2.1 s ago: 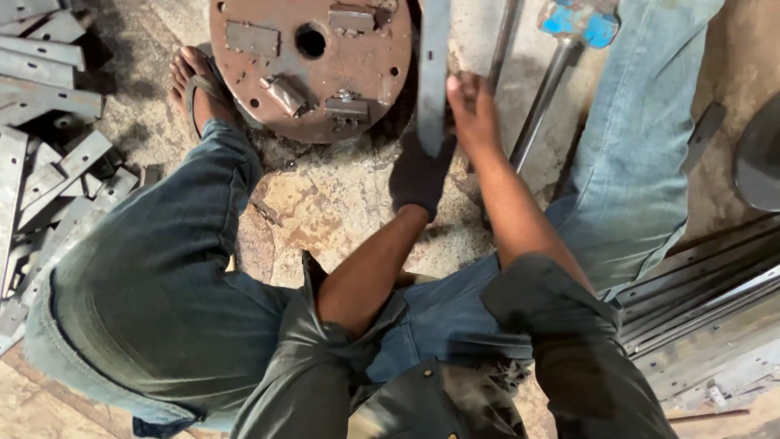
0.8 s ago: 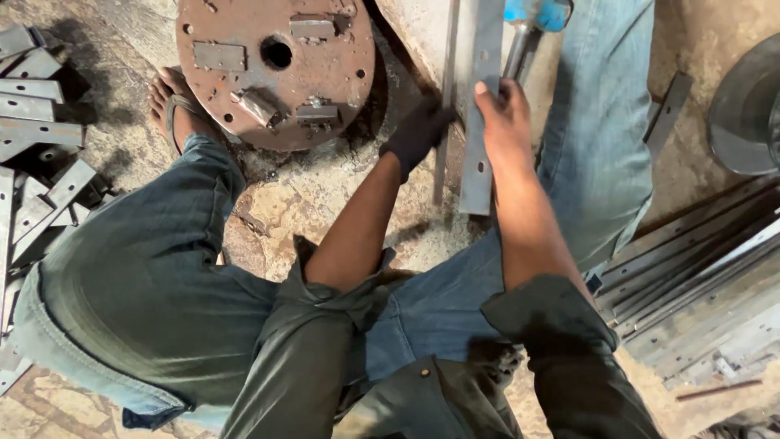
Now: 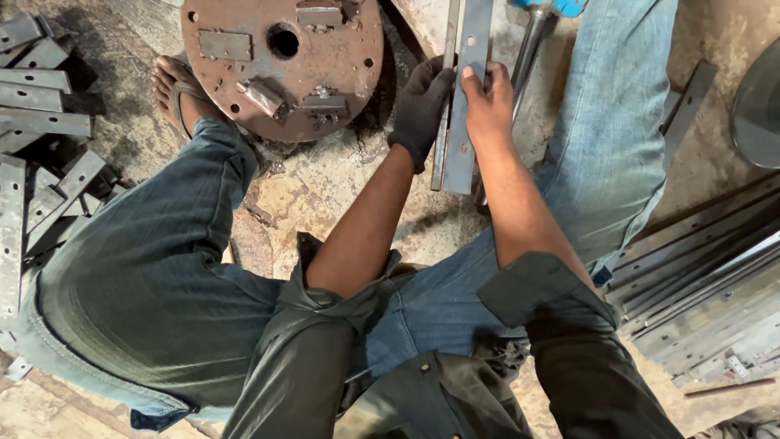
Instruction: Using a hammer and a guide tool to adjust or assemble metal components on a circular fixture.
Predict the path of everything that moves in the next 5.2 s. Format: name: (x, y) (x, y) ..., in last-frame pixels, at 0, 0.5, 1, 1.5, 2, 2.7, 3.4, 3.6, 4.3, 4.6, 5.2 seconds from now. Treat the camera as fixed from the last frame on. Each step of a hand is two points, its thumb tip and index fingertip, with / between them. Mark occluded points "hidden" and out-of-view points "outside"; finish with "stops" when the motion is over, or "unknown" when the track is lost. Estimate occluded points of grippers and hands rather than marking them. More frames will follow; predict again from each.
flat gray metal strip with slotted holes: (472, 61) (468, 62) (471, 61) (469, 58) (466, 57) (466, 57) (466, 54) (466, 54) (514, 41) (544, 41) (547, 41)
long square steel guide bar: (450, 51) (450, 53) (452, 53) (450, 52) (447, 52) (446, 53) (447, 50) (446, 52) (491, 33) (519, 28) (522, 25)
left hand: (448, 72)/(452, 60) (444, 63)/(453, 55) (448, 59)/(451, 57) (447, 62)/(451, 56) (445, 64)/(446, 58) (439, 65)/(448, 57) (442, 59)/(448, 51) (445, 58)/(447, 42) (488, 45)/outside (512, 49)/outside (508, 56)/(503, 4)
right hand: (467, 68)/(472, 69) (463, 68)/(467, 69) (467, 68)/(475, 61) (467, 63)/(474, 55) (462, 64)/(465, 58) (461, 62)/(463, 56) (461, 62)/(467, 53) (462, 61)/(464, 50) (503, 58)/(511, 39) (530, 71)/(539, 51) (531, 71)/(543, 45)

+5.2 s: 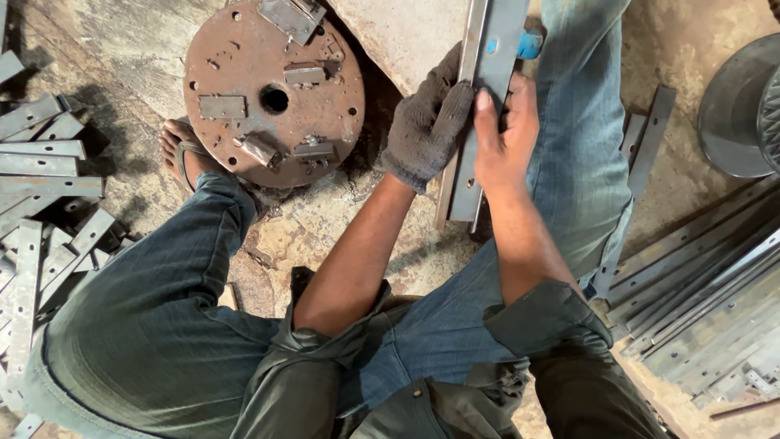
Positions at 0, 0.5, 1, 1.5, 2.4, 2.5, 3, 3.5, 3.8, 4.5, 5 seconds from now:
long square steel guide bar: (469, 61) (476, 63) (471, 67) (470, 67) (441, 67) (445, 65) (458, 67) (464, 69) stops
left hand: (463, 87)/(454, 46) (468, 89)/(458, 48) (467, 90)/(457, 51) (467, 88)/(455, 48) (440, 84)/(437, 43) (444, 84)/(440, 44) (457, 86)/(450, 51) (464, 93)/(454, 55) (460, 89)/(454, 56) (465, 92)/(460, 59) (467, 90)/(460, 58)
right hand: (485, 97)/(492, 75) (486, 99)/(492, 83) (485, 96)/(490, 78) (482, 99)/(488, 80) (489, 97)/(498, 58) (482, 95)/(502, 61) (475, 99)/(501, 55) (480, 95)/(510, 53) stops

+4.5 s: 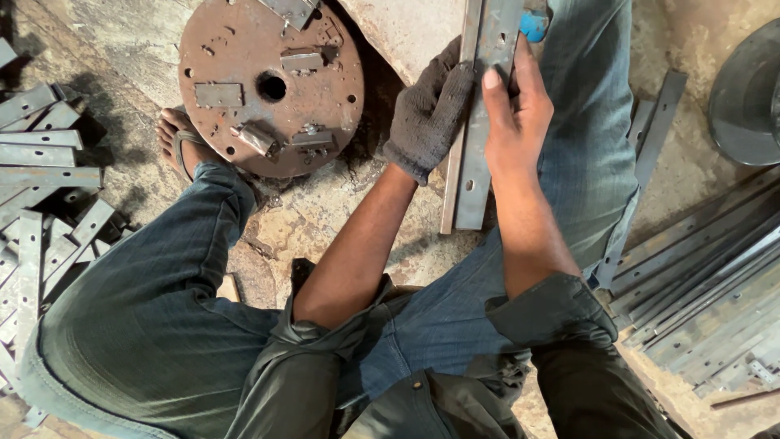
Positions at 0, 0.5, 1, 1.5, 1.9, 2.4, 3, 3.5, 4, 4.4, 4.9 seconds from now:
flat gray metal strip with slotted holes: (495, 57) (496, 59) (501, 60) (491, 64) (475, 77) (419, 87) (317, 106) (325, 109) (322, 109) (326, 117) (331, 135)
long square steel guide bar: (469, 49) (470, 50) (475, 55) (442, 68) (415, 77) (392, 94) (371, 91) stops
blue-headed hammer with steel handle: (534, 26) (534, 26) (534, 26) (534, 26) (534, 26) (534, 26) (534, 26) (486, 65) (427, 60) (333, 133) (326, 145)
left hand: (466, 73)/(461, 39) (468, 72)/(460, 38) (473, 78)/(465, 46) (447, 83)/(442, 57) (431, 100)/(420, 75) (401, 137)/(391, 123) (343, 176)/(348, 181) (342, 174)/(344, 177) (339, 178)/(342, 182) (340, 168)/(344, 172) (341, 196)/(343, 200)
right hand: (489, 76)/(515, 32) (490, 76)/(516, 30) (495, 76)/(523, 33) (487, 78)/(507, 37) (474, 90)/(489, 52) (419, 96)/(429, 63) (328, 125)/(332, 101) (476, 92)/(506, 63) (441, 87)/(444, 105) (364, 150)/(390, 146) (357, 158)/(382, 143)

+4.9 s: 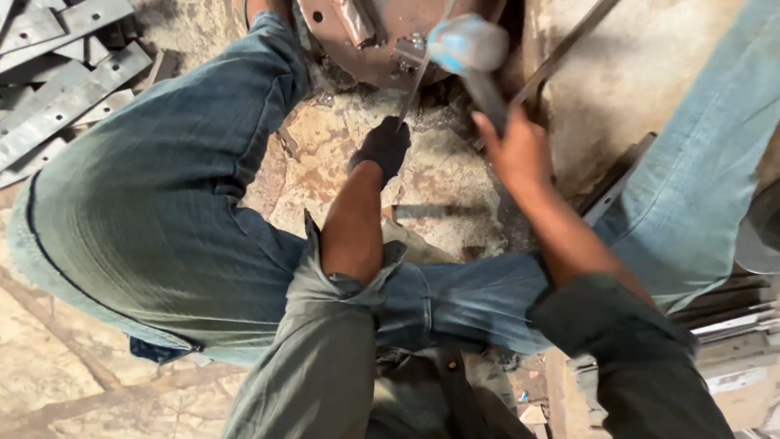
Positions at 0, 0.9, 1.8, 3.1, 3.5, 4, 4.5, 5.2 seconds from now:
flat gray metal strip with slotted holes: (430, 51) (446, 13) (431, 28) (438, 9) (438, 11) (439, 33) (433, 48) outside
blue-headed hammer with steel handle: (483, 88) (543, 94) (493, 78) (467, 80) (525, 96) (548, 80) (503, 80) (477, 84)
left hand: (404, 126)/(398, 129) (429, 87)/(423, 90) (405, 130)/(401, 132) (416, 82)/(413, 90) (413, 98)/(409, 109) (400, 131)/(400, 146) (391, 167)/(390, 166) (409, 92)/(402, 105)
right hand: (479, 111)/(504, 107) (509, 117)/(526, 110) (484, 119)/(506, 123) (466, 109)/(495, 112) (496, 109)/(515, 113) (513, 100)/(528, 113) (485, 102)/(510, 107) (468, 118)/(493, 125)

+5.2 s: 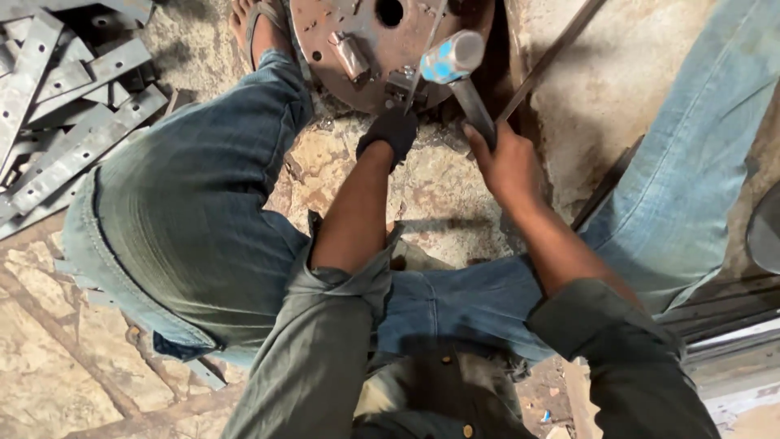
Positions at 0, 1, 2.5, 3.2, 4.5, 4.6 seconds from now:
flat gray metal strip with slotted holes: (434, 30) (447, 31) (572, 67) (625, 95) (584, 90) (588, 88)
long square steel guide bar: (555, 54) (555, 54) hidden (685, 68) (720, 97) (727, 98)
blue-headed hammer with steel handle: (468, 98) (456, 99) (667, 87) stops
left hand: (411, 114)/(406, 126) (400, 166)/(399, 181) (542, 109)/(538, 154) (545, 111)/(533, 103) (581, 92)/(579, 87) (584, 94)/(581, 86)
right hand: (465, 130)/(490, 136) (462, 126)/(492, 130) (574, 71)/(544, 66) (637, 95)/(629, 90) (601, 75)/(597, 79) (607, 73)/(604, 77)

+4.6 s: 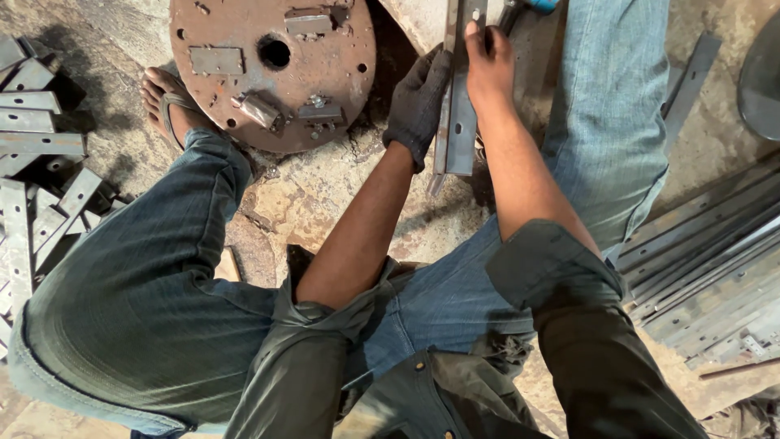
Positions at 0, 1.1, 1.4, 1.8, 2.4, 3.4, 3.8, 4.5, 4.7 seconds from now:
flat gray metal strip with slotted holes: (467, 46) (471, 48) (469, 49) (469, 49) (518, 24) (519, 24) (517, 30) stops
long square steel guide bar: (450, 41) (454, 41) (452, 42) (450, 42) (497, 24) (498, 22) (494, 26) stops
left hand: (446, 60)/(450, 51) (453, 65)/(453, 55) (452, 67)/(452, 56) (451, 65)/(447, 46) (493, 70)/(487, 23) (499, 86)/outside (497, 80)/outside stops
right hand: (471, 25)/(479, 28) (473, 22)/(475, 28) (471, 18)/(473, 32) (468, 22)/(471, 43) (528, 6)/(531, 16) (526, 23)/(526, 43) (521, 25)/(521, 45) stops

